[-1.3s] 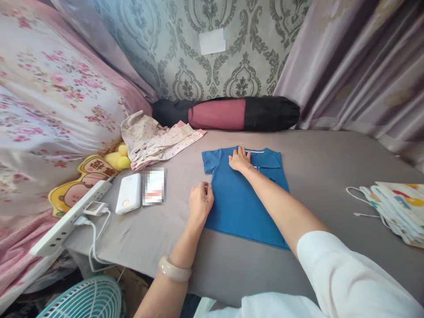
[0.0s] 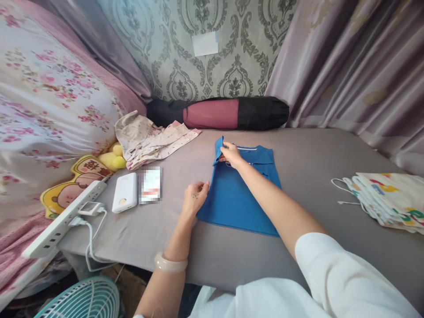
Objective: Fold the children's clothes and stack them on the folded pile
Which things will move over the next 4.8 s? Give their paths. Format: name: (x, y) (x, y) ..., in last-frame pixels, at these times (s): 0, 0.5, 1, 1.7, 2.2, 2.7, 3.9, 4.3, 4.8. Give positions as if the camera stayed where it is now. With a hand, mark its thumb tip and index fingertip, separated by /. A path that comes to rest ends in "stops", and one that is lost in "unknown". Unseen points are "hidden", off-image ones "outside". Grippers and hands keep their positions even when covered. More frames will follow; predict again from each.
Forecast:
left hand: (209, 182)/(210, 190) (216, 185)/(216, 192) (221, 194)/(224, 194) (222, 199)/(221, 203) (222, 191)/(226, 187) (230, 198)/(228, 184) (195, 182)/(196, 177) stops
right hand: (221, 149)/(217, 144) (237, 154)/(235, 149) (240, 157)/(239, 150) (240, 157)/(240, 149) (232, 157)/(229, 152) (216, 155)/(222, 149) (211, 168)/(215, 158) (205, 188)/(208, 174) (207, 201)/(203, 186)

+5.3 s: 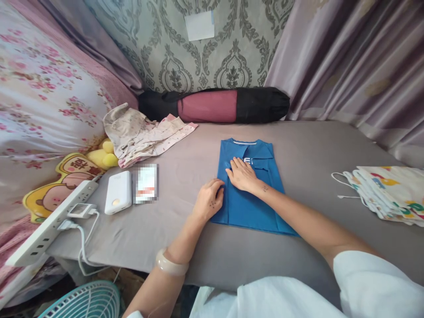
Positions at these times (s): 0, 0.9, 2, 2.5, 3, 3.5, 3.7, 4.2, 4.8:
right hand: (227, 169)/(231, 161) (244, 152)/(243, 150) (220, 149)/(222, 151) (216, 149)/(223, 142) (217, 150)/(220, 143) (218, 150)/(223, 144) (218, 154)/(223, 146) (231, 147)/(234, 142) (249, 156)/(255, 148)

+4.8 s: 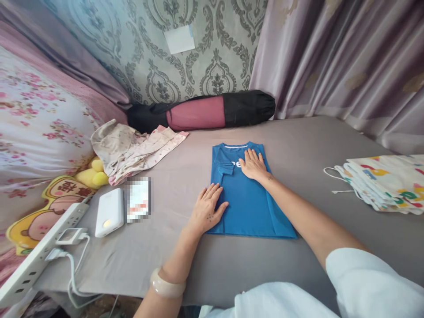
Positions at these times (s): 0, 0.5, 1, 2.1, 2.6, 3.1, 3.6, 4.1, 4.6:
left hand: (228, 203)/(224, 188) (228, 204)/(224, 188) (226, 202)/(223, 187) (214, 206)/(209, 203) (221, 232)/(221, 212) (208, 225)/(221, 217) (219, 207)/(217, 206) (220, 198)/(218, 197) (209, 198)/(209, 190)
right hand: (241, 159)/(246, 151) (220, 170)/(223, 160) (246, 178)/(246, 165) (281, 202)/(278, 201) (290, 238)/(273, 217) (291, 227)/(271, 215) (280, 208)/(274, 203) (277, 201)/(274, 196) (283, 202)/(278, 192)

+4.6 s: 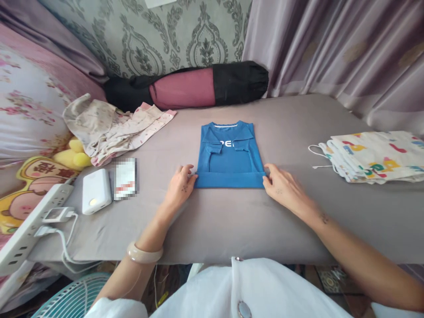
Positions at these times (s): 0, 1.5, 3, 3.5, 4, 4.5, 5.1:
blue children's T-shirt: (230, 157) (230, 156) (230, 156) (229, 154) (230, 153) (231, 153) (235, 167)
left hand: (196, 175)/(196, 168) (218, 180)/(215, 165) (221, 190)/(221, 185) (219, 181)/(221, 182) (206, 182)/(216, 177) (199, 179)/(211, 175) (202, 186)/(204, 186)
right hand: (266, 177)/(263, 168) (243, 184)/(235, 169) (242, 189)/(237, 183) (244, 186)/(238, 181) (263, 178)/(247, 172) (272, 178)/(253, 171) (270, 181)/(259, 180)

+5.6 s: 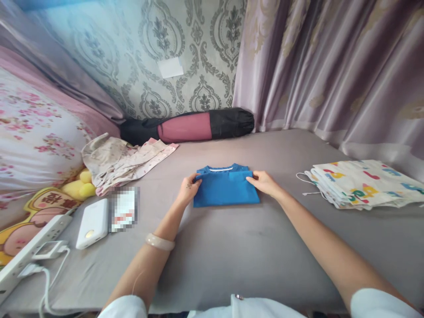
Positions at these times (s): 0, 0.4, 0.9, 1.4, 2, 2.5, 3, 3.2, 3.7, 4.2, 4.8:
left hand: (201, 180)/(203, 178) (200, 170)/(201, 168) (201, 169)/(201, 170) (200, 170)/(198, 170) (221, 178)/(215, 170) (221, 180)/(215, 172) (221, 180)/(215, 172) (221, 180)/(215, 172) (217, 181)/(214, 175) (219, 184)/(217, 177) (222, 184)/(218, 177)
right hand: (247, 178)/(247, 182) (246, 168)/(245, 171) (246, 167)/(247, 168) (246, 166)/(249, 167) (224, 179)/(224, 169) stops

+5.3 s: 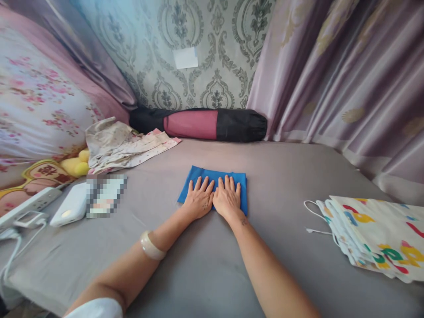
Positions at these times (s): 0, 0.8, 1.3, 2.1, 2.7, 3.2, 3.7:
left hand: (213, 193)/(213, 182) (209, 183)/(209, 176) (210, 181)/(211, 172) (202, 177)/(199, 168) (191, 176)/(190, 169) (179, 179)/(179, 172) (177, 178)/(177, 172)
right hand: (217, 189)/(219, 178) (215, 185)/(218, 176) (212, 183)/(215, 173) (229, 180)/(236, 174) (230, 181)/(238, 173) (226, 182)/(234, 174) (205, 181)/(214, 173)

